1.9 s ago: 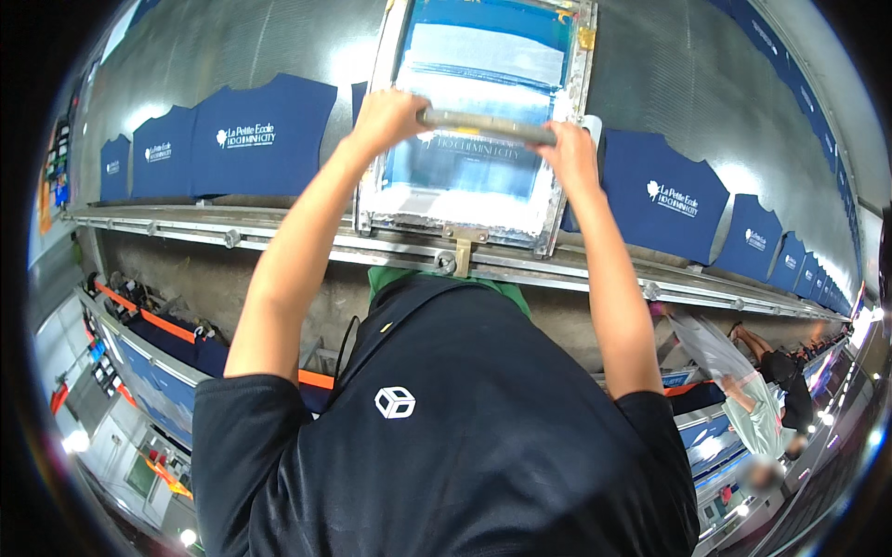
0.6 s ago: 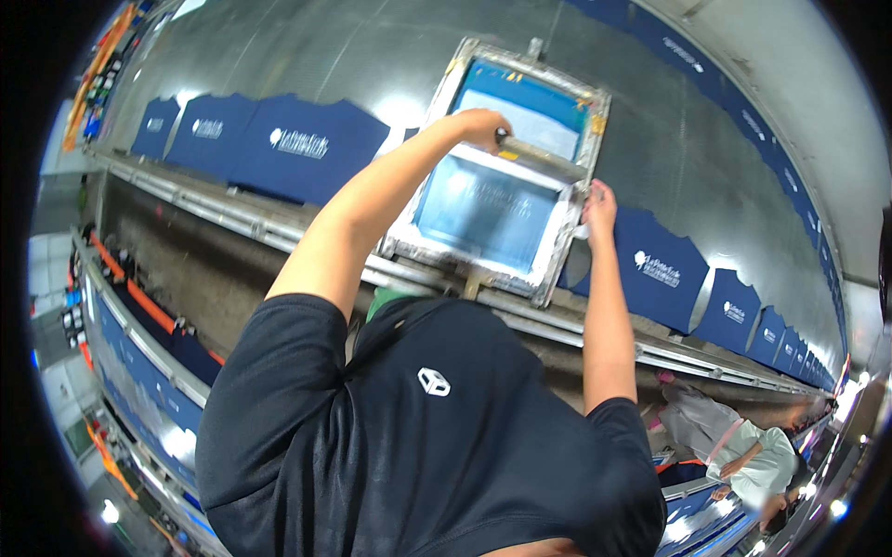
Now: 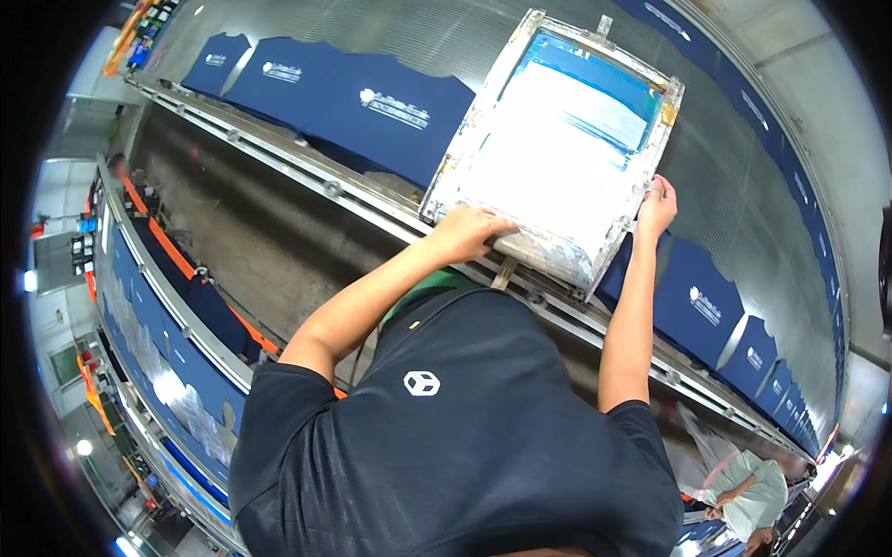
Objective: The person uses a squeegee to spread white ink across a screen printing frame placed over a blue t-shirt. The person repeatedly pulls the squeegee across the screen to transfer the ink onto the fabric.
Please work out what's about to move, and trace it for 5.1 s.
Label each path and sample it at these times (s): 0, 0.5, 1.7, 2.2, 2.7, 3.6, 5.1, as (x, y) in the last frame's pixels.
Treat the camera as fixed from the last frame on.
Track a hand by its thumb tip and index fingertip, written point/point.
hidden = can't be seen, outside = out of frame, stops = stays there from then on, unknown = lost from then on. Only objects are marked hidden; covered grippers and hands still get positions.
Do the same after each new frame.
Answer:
wooden-handled squeegee: (534, 248) (370, 166) (367, 154) (429, 68) (393, 122) (381, 136) (318, 137)
metal screen printing frame: (560, 150) (425, 87) (426, 96) (426, 96) (426, 96) (426, 96) (399, 72)
left hand: (484, 247)/(515, 224) (316, 149)/(339, 143) (323, 144)/(344, 136) (387, 66)/(399, 54) (352, 116)/(361, 106) (361, 141)/(355, 124) (285, 136)/(298, 120)
right hand: (658, 179)/(655, 176) (509, 112)/(510, 110) (411, 185)/(408, 162) (458, 92)/(479, 81) (425, 143)/(435, 135) (399, 149)/(420, 141) (457, 63)/(461, 63)

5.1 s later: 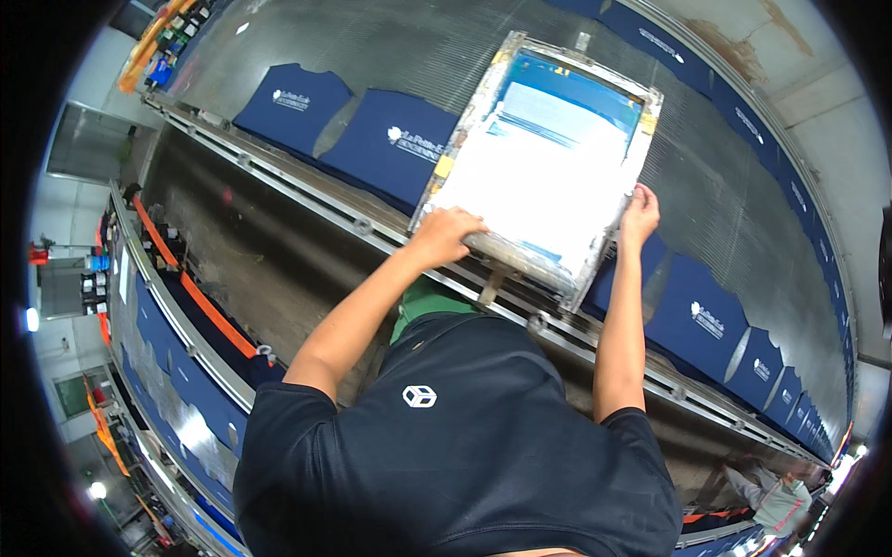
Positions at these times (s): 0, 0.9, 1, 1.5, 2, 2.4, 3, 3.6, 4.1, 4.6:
wooden-handled squeegee: (513, 256) (458, 105) (459, 100) (427, 159) (416, 175) (438, 117) (452, 95) (395, 168) (409, 164) (449, 109)
metal screen printing frame: (546, 167) (438, 133) stops
left hand: (460, 245)/(481, 229) (411, 101)/(421, 89) (416, 101)/(426, 89) (383, 150)/(396, 144) (367, 166)/(377, 163) (394, 116)/(399, 107) (410, 98)/(417, 86) (362, 168)/(363, 152) (384, 166)/(391, 151) (414, 105)/(423, 94)
right hand: (637, 190)/(636, 187) (496, 107)/(516, 103) (496, 113)/(516, 109) (461, 174)/(471, 163) (460, 199)/(464, 184) (468, 141)/(485, 133) (481, 119)/(500, 112) (424, 191)/(439, 179) (422, 175)/(447, 169) (515, 152)/(520, 154)

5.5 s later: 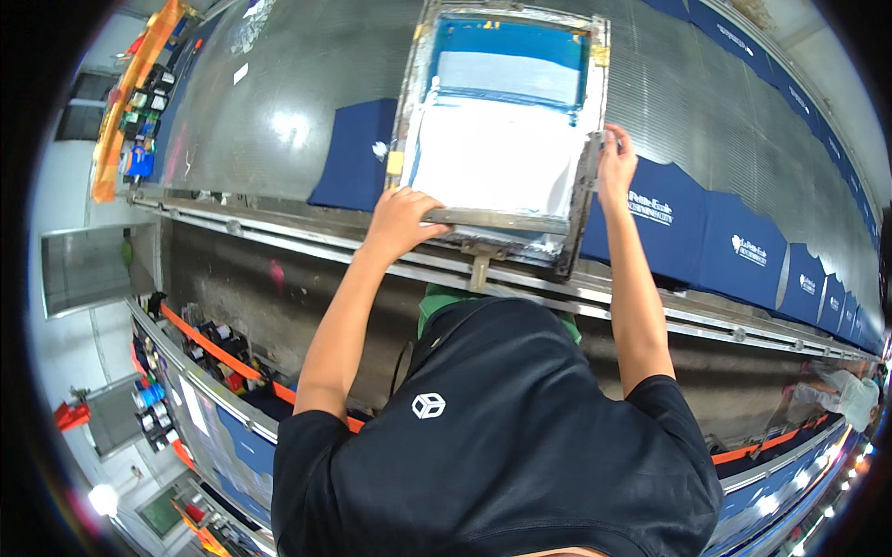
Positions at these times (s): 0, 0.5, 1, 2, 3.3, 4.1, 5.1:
wooden-handled squeegee: (491, 221) (407, 197) (441, 93) (441, 121) (411, 213) (436, 175) (434, 109)
metal screen printing frame: (499, 136) (433, 126) stops
left hand: (443, 230)/(441, 208) (340, 203)/(361, 184) (389, 102)/(403, 89) (385, 138)/(393, 119) (369, 209)/(372, 198) (411, 189)/(399, 159) (405, 122)/(384, 107)
right hand: (609, 133)/(605, 128) (530, 125)/(532, 124) (480, 107)/(496, 93) (483, 140)/(494, 123) (465, 221)/(464, 204) (451, 199)/(477, 177) (545, 100)/(552, 102)

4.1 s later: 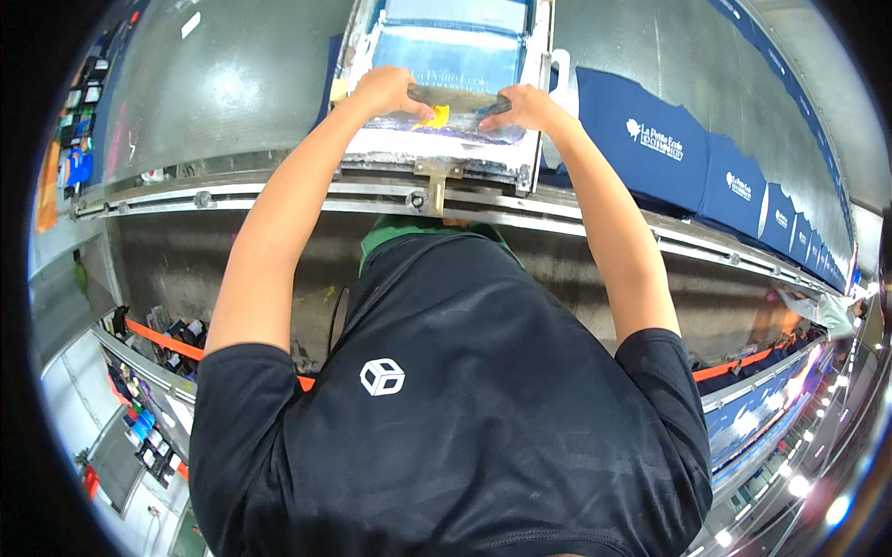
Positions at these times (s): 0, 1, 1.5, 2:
wooden-handled squeegee: (457, 106) (459, 35) (461, 37) (443, 158)
left hand: (430, 122)/(406, 92) (428, 48)/(395, 33) (405, 43)/(424, 31) (373, 181)/(411, 151)
right hand: (482, 131)/(501, 108) (578, 35)/(579, 37) (554, 49)/(556, 44) (552, 30)/(561, 25)

